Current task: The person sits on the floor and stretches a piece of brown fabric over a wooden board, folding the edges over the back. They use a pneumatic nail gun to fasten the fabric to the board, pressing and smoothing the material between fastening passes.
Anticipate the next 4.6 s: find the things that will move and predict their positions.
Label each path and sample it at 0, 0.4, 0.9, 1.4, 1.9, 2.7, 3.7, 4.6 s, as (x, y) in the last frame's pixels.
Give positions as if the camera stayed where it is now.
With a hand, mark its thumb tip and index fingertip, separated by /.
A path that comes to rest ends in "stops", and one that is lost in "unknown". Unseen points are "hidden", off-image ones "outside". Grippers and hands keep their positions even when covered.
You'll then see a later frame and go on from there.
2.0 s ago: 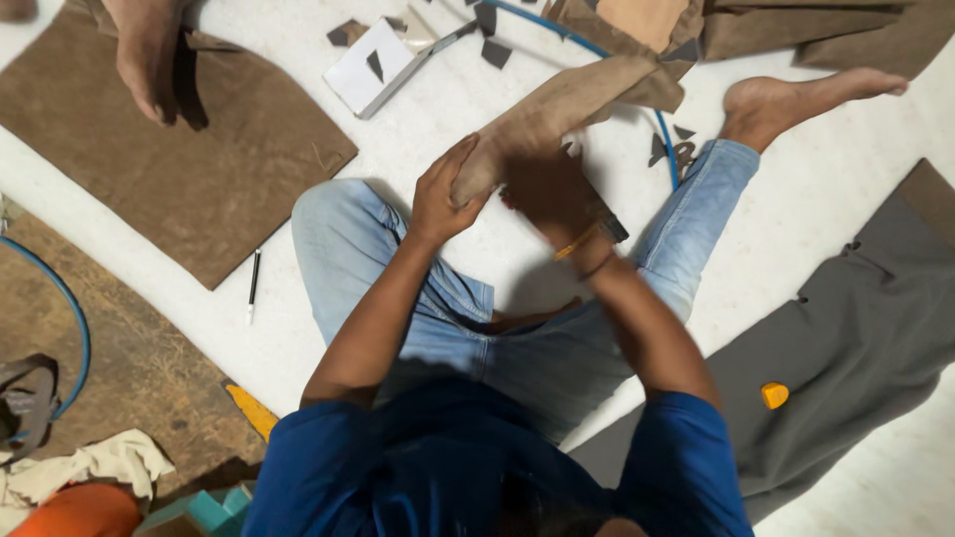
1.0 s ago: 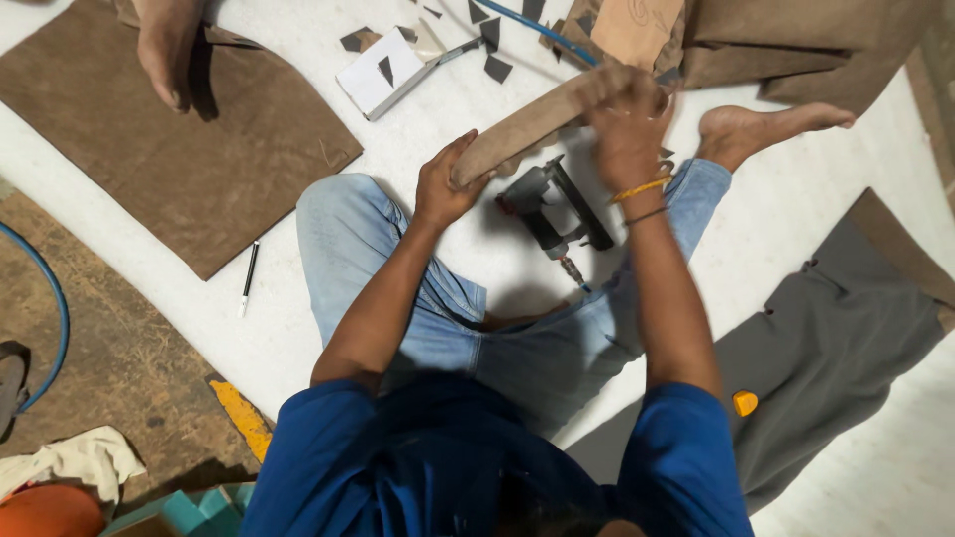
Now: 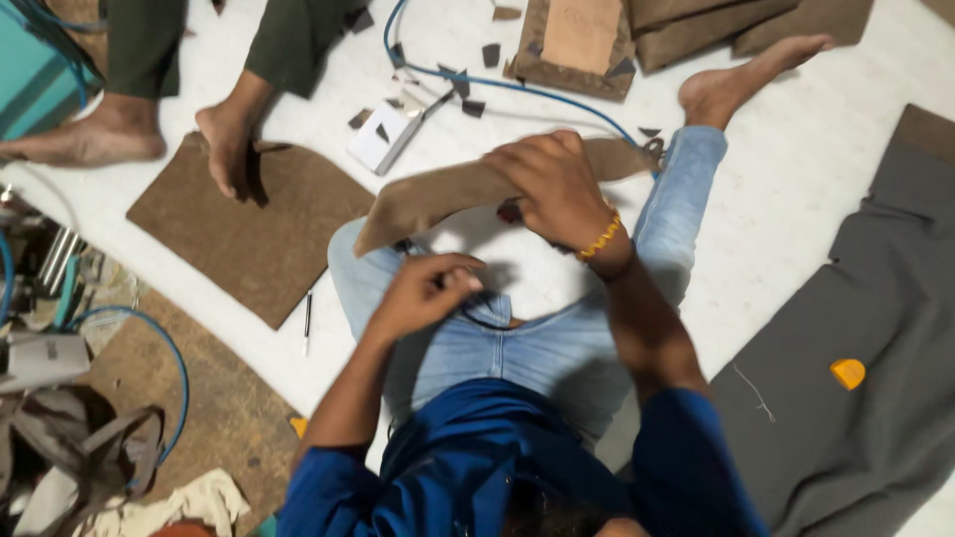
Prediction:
brown fabric-covered board: (492, 186) (468, 185) (496, 194) (509, 212) (505, 230) (489, 237) (503, 229) (504, 238)
left hand: (469, 285)/(472, 266) (462, 243)/(440, 178) (500, 253)/(476, 194) (466, 182)/(461, 171) (565, 177)/(563, 144) (527, 168)/(519, 125) (477, 168)/(487, 163) (509, 162)/(523, 142)
right hand: (520, 206)/(495, 165) (479, 180)/(462, 169) (515, 106)/(514, 130) (547, 124)/(527, 135) (565, 162)/(549, 151) (529, 165)/(516, 164) (559, 150)/(536, 156) (550, 182)/(536, 174)

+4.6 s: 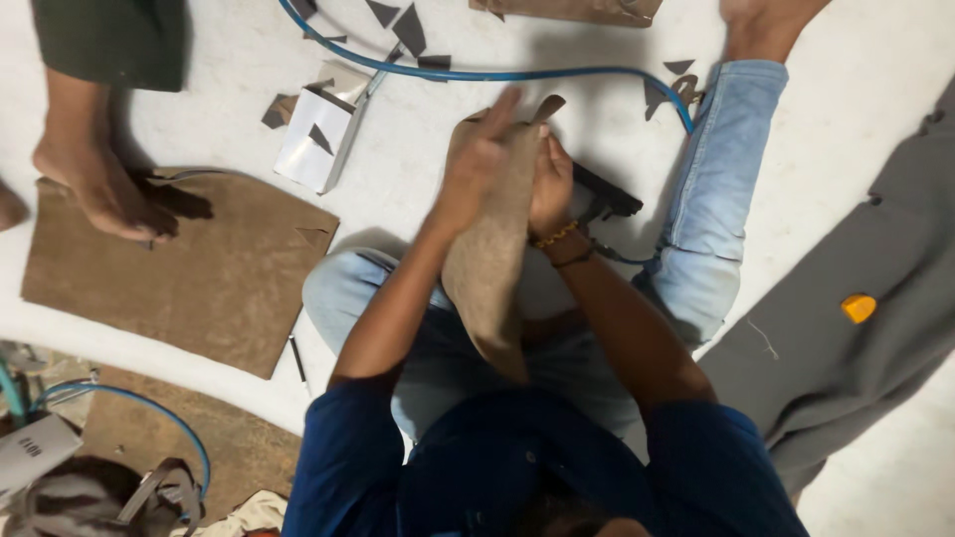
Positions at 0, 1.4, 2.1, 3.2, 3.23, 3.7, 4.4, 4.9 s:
brown fabric-covered board: (495, 231) (445, 231) (409, 216) (401, 196) (401, 195) (410, 182) (461, 187) (446, 191)
grey and red pneumatic staple gun: (594, 197) (594, 197) (573, 194) (517, 137) (516, 136) (539, 133) (577, 183) (577, 183)
left hand: (493, 147)/(505, 101) (463, 145)/(440, 89) (376, 179)/(378, 106) (401, 157)/(405, 103) (401, 157)/(404, 103) (407, 152)/(418, 83) (478, 253)/(437, 149) (421, 115)/(420, 78)
right hand: (543, 140)/(522, 127) (469, 114)/(449, 120) (464, 169)/(483, 167) (494, 156)/(496, 138) (493, 156)/(495, 138) (529, 162)/(543, 124) (503, 91)/(475, 101) (490, 106)/(459, 106)

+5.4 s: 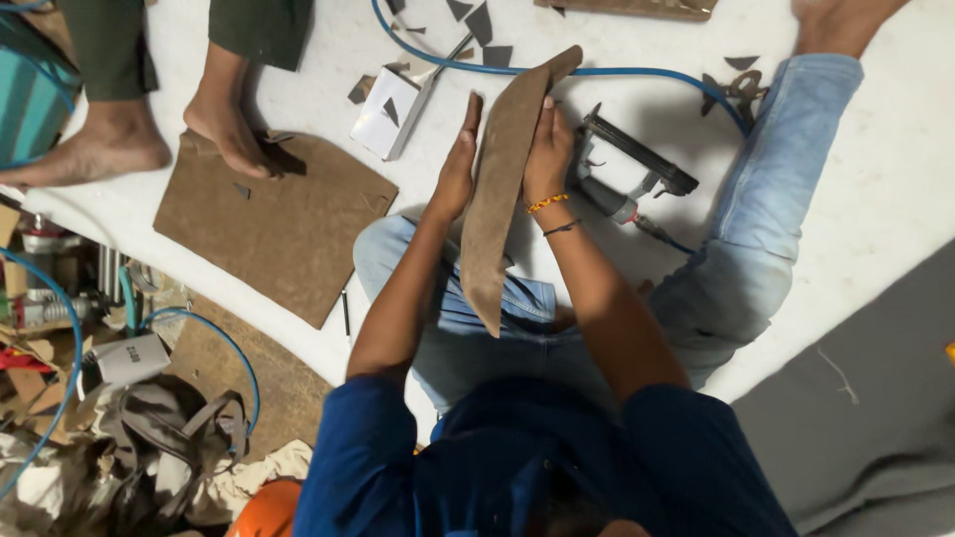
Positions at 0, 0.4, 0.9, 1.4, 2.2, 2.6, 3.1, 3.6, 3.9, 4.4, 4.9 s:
brown fabric-covered board: (501, 179) (500, 188) (480, 181) (470, 177) (440, 157) (438, 151) (438, 149) (438, 149) (449, 146) (490, 150) (498, 154)
grey and red pneumatic staple gun: (627, 167) (627, 167) (627, 167) (627, 167) (580, 125) (545, 106) (564, 103) (536, 120) (607, 110) (617, 145) (617, 145)
left hand: (484, 131)/(492, 95) (529, 157)/(522, 100) (492, 116)/(490, 70) (469, 154)/(476, 87) (419, 118)/(437, 60) (432, 130)/(441, 94) (432, 128)/(450, 84) (433, 130)/(449, 118) (441, 118)/(466, 66) (483, 218)/(457, 123) (467, 107)/(478, 84)
right hand: (549, 103)/(524, 110) (540, 114)/(515, 110) (517, 102)/(501, 96) (479, 90)/(469, 85) (559, 165)/(578, 136) (528, 144)/(529, 127) (547, 140)/(554, 132) (525, 150)/(527, 136) (580, 148)/(592, 123) (532, 122)/(516, 126) (534, 108)/(506, 117)

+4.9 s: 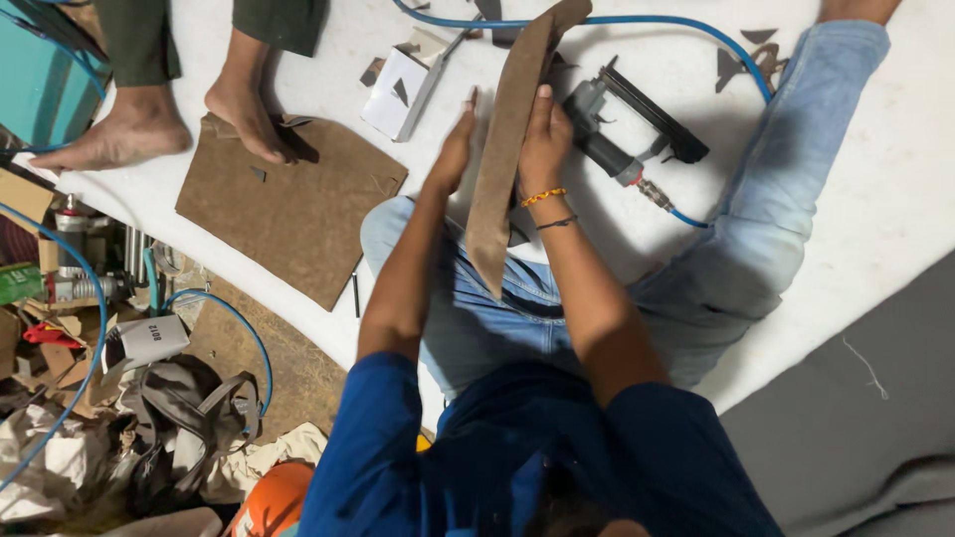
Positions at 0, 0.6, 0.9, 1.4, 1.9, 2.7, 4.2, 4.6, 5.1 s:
brown fabric-covered board: (507, 137) (504, 146) (495, 137) (460, 137) (468, 139) (454, 145) (490, 123) (517, 125) (586, 172)
grey and red pneumatic staple gun: (630, 127) (630, 127) (630, 127) (630, 127) (626, 117) (542, 113) (618, 138) (619, 123) outside
left hand: (476, 90)/(488, 70) (518, 157)/(517, 99) (491, 95)/(495, 48) (451, 154)/(465, 92) (445, 151)/(469, 90) (434, 149)/(455, 116) (486, 171)/(474, 100) (518, 212)/(505, 142) (505, 74)/(500, 68)
right hand: (543, 90)/(515, 101) (533, 100)/(516, 99) (526, 100)/(506, 102) (470, 101)/(456, 121) (586, 157)/(590, 143) (530, 151)/(534, 136) (590, 169)/(596, 147) (634, 140)/(635, 119) outside

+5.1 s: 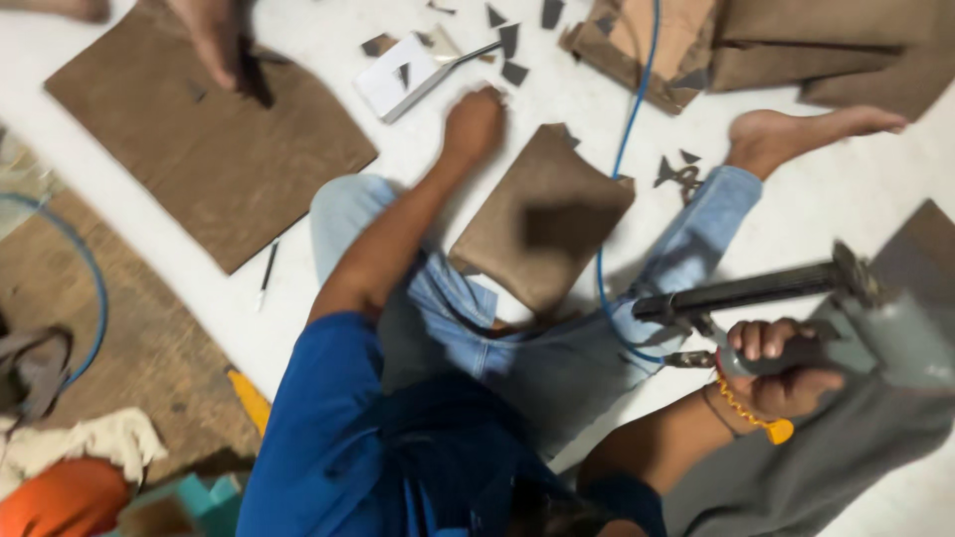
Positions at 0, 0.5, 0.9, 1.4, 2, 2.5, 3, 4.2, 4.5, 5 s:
brown fabric-covered board: (542, 218) (542, 218) (542, 218) (542, 218) (542, 218) (542, 218) (542, 218) (542, 218) (542, 218) (526, 200)
grey and red pneumatic staple gun: (806, 321) (810, 411) (714, 321) (695, 333) (692, 332) (695, 328) (687, 322) (692, 305) (869, 263) (657, 161)
strip of metal staples: (476, 54) (497, 48) (504, 166) (590, 326) (543, 325) (714, 350) (674, 328) hidden hidden hidden
left hand: (497, 107)/(493, 100) (476, 55)/(468, 46) (498, 180)/(478, 163) (548, 334)/(560, 338) (507, 323)/(534, 314) (635, 327)/(650, 297) (623, 326)/(624, 288) (496, 204)/(573, 207) (545, 223)/(540, 211) (556, 269)/(587, 224)
right hand: (840, 386)/(803, 339) (823, 463)/(800, 397) (709, 374)/(698, 321) (689, 364)/(661, 301) (700, 353)/(688, 308) (690, 355)/(673, 304) (677, 347)/(656, 313) (700, 332)/(697, 310) (807, 318)/(854, 280) (641, 183)/(636, 174)

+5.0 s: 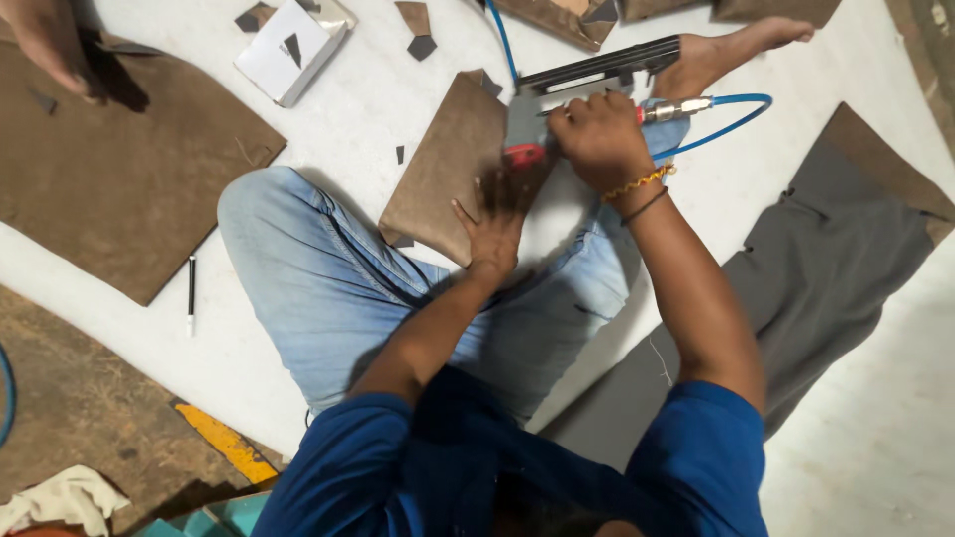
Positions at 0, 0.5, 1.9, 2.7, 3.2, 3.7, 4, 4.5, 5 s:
brown fabric-covered board: (460, 167) (436, 160) (445, 152) (445, 147) (413, 128) (396, 104) (405, 103) stops
grey and red pneumatic staple gun: (579, 104) (596, 73) (546, 116) (546, 116) (544, 120) (533, 132) (517, 141) (487, 143) (490, 152)
left hand: (505, 233)/(527, 181) (414, 243)/(439, 155) (423, 122)/(427, 102) (459, 192)/(475, 124) (384, 163)/(411, 107) (354, 133)/(399, 96) (362, 133)/(403, 99) (362, 127)/(391, 110) (372, 129)/(395, 122)
right hand: (569, 130)/(562, 121) (590, 106)/(582, 94) (479, 120)/(457, 119) (460, 122)/(443, 125) (511, 156)/(523, 134) (505, 157)/(518, 136) (469, 164)/(475, 150) (450, 171)/(458, 160) (453, 182)/(457, 175)

